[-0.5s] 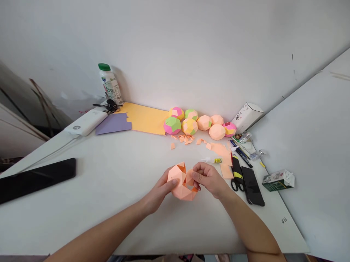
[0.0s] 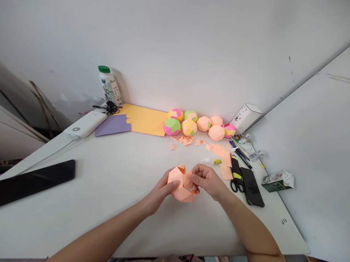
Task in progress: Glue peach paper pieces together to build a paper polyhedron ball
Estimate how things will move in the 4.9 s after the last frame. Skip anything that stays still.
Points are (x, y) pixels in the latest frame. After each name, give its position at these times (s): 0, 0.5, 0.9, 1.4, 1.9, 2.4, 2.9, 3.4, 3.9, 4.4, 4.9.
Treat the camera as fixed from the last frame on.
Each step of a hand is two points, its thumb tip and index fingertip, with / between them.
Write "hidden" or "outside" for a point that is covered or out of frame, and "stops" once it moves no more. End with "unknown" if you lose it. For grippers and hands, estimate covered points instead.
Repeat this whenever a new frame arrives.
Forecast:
unfinished peach paper polyhedron: (181, 183) (181, 183) (181, 183) (181, 182) (184, 182) (180, 183) (180, 185) (181, 189) stops
glue bottle with yellow label: (212, 162) (212, 162) (212, 162) (212, 162) (212, 162) (212, 162) (212, 162) (210, 160) (219, 164) (217, 174) (216, 173)
left hand: (179, 179)/(185, 169) (180, 180)/(183, 168) (181, 180)/(183, 168) (183, 184)/(180, 165) (183, 185)/(185, 166) (184, 185)/(182, 167) (184, 184)/(186, 171) (183, 184)/(189, 176) (183, 180)/(188, 174) (185, 181)/(192, 175) (186, 184)/(194, 177)
right hand: (189, 175)/(193, 178) (189, 176)/(193, 179) (188, 176)/(192, 180) (187, 179)/(190, 184) (187, 175)/(191, 184) (183, 180)/(189, 189) (208, 159)/(205, 155) (216, 164)/(210, 160) (216, 170)/(219, 158) (209, 176)/(215, 166) (208, 176)/(213, 166)

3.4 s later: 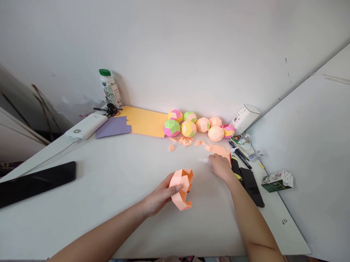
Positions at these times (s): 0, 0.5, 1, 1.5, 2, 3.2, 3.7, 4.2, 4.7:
unfinished peach paper polyhedron: (181, 189) (181, 189) (181, 190) (181, 191) (181, 191) (180, 191) (181, 191) (180, 188) (175, 181)
glue bottle with yellow label: (209, 161) (215, 163) (213, 172) (212, 172) (212, 171) (212, 173) (225, 153) (205, 160) (208, 161)
left hand: (182, 184)/(188, 176) (183, 181)/(188, 175) (185, 182)/(191, 175) (185, 184)/(193, 177) (183, 182)/(191, 177) (183, 182)/(190, 176) (182, 181)/(189, 178) (179, 179)/(187, 176) (171, 171)/(183, 170)
right hand: (215, 164)/(210, 161) (214, 170)/(218, 158) (208, 176)/(213, 166) (207, 175)/(211, 166) (207, 174)/(211, 166) (209, 175)/(213, 165) (230, 155)/(230, 155) (205, 167)/(210, 169) (179, 137)/(188, 136)

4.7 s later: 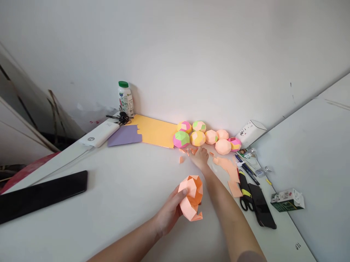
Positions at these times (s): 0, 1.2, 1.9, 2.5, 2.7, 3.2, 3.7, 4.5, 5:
unfinished peach paper polyhedron: (191, 197) (190, 194) (197, 209) (198, 212) (194, 204) (190, 196) (193, 198) (183, 187) (186, 191)
small folded peach paper piece: hidden hidden hidden hidden hidden (198, 173) (202, 178) (201, 196) (199, 194)
pile of folded peach paper pieces: (190, 151) (185, 164) (192, 167) (182, 174) (200, 173) stops
left hand: (188, 187)/(197, 186) (186, 183)/(197, 183) (194, 196)/(205, 198) (197, 199)/(207, 200) (191, 191)/(201, 191) (191, 191)/(195, 180) (189, 192)/(199, 188) (173, 177)/(188, 174) (178, 182)/(192, 181)
right hand: (189, 149)/(196, 148) (178, 150)/(183, 148) (199, 157)/(200, 154) (187, 181)/(183, 175) (199, 178)/(194, 174) (198, 179)/(196, 183) (205, 175)/(202, 177) (201, 198)/(203, 194) (200, 197)/(200, 197)

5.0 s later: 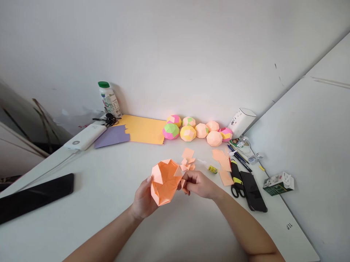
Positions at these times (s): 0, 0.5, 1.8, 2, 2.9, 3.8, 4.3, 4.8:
glue bottle with yellow label: (209, 167) (209, 167) (205, 174) (204, 180) (200, 183) (201, 186) (202, 186) (202, 179)
left hand: (156, 174)/(173, 172) (155, 173)/(173, 171) (152, 167)/(168, 163) (152, 168)/(168, 164) (152, 169)/(170, 167) (150, 168)/(168, 163) stops
right hand: (184, 187)/(184, 188) (182, 184)/(185, 186) (208, 176)/(200, 169) (208, 185)/(196, 178) (205, 188)/(191, 179) (205, 190)/(195, 184) (207, 191)/(196, 184) (207, 185)/(196, 176)

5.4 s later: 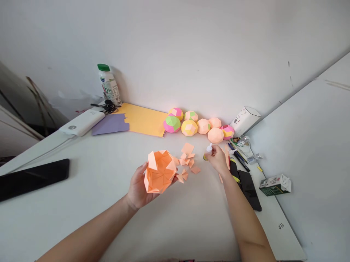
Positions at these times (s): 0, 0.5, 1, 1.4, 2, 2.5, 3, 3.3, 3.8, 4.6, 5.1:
unfinished peach paper polyhedron: (160, 172) (165, 181) (164, 179) (161, 172) (162, 176) (171, 186) stops
small folded peach paper piece: (180, 178) (184, 182) (182, 179) (180, 175) (186, 167) (189, 173) (186, 177) (186, 176) (184, 177) (180, 180) (180, 180)
left hand: (151, 161)/(169, 159) (158, 172)/(178, 169) (156, 168)/(176, 163) (149, 162)/(168, 159) (153, 166)/(171, 163) (174, 185)/(180, 169) (174, 183)/(180, 168) (174, 181)/(179, 169) stops
right hand: (206, 153)/(209, 148) (205, 155)/(211, 151) (213, 160)/(218, 152) (180, 183)/(181, 176) (189, 169)/(188, 172) (193, 174)/(191, 176) (190, 176)/(189, 178) (190, 175)/(189, 178) (188, 176)/(187, 180) (183, 179)/(181, 183) (182, 180)/(181, 184)

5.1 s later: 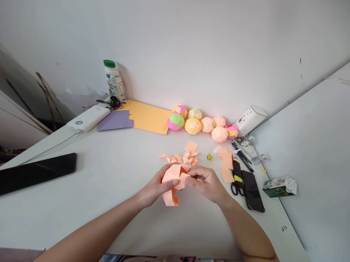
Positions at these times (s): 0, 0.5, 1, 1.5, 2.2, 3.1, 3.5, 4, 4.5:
unfinished peach paper polyhedron: (173, 183) (177, 179) (183, 162) (170, 164) stops
glue bottle with yellow label: (213, 154) (213, 154) (213, 154) (213, 154) (213, 154) (213, 154) (213, 154) (214, 154) (208, 165)
small folded peach paper piece: hidden hidden hidden (198, 168) (197, 167) (181, 172) (181, 174) (181, 176) (183, 176)
left hand: (180, 178)/(183, 166) (179, 178)/(177, 160) (185, 188)/(191, 187) (177, 176)/(177, 179) (171, 162)/(171, 170) (171, 163)/(166, 175) (171, 162)/(167, 175) (170, 163)/(168, 177) (171, 164)/(170, 178)
right hand: (186, 178)/(185, 183) (186, 176)/(189, 182) (190, 170)/(189, 173) (179, 177)/(177, 181) (201, 167)/(200, 167) (182, 173)/(185, 179) (183, 180)/(188, 177) (211, 158)/(214, 151) (212, 166)/(201, 160)

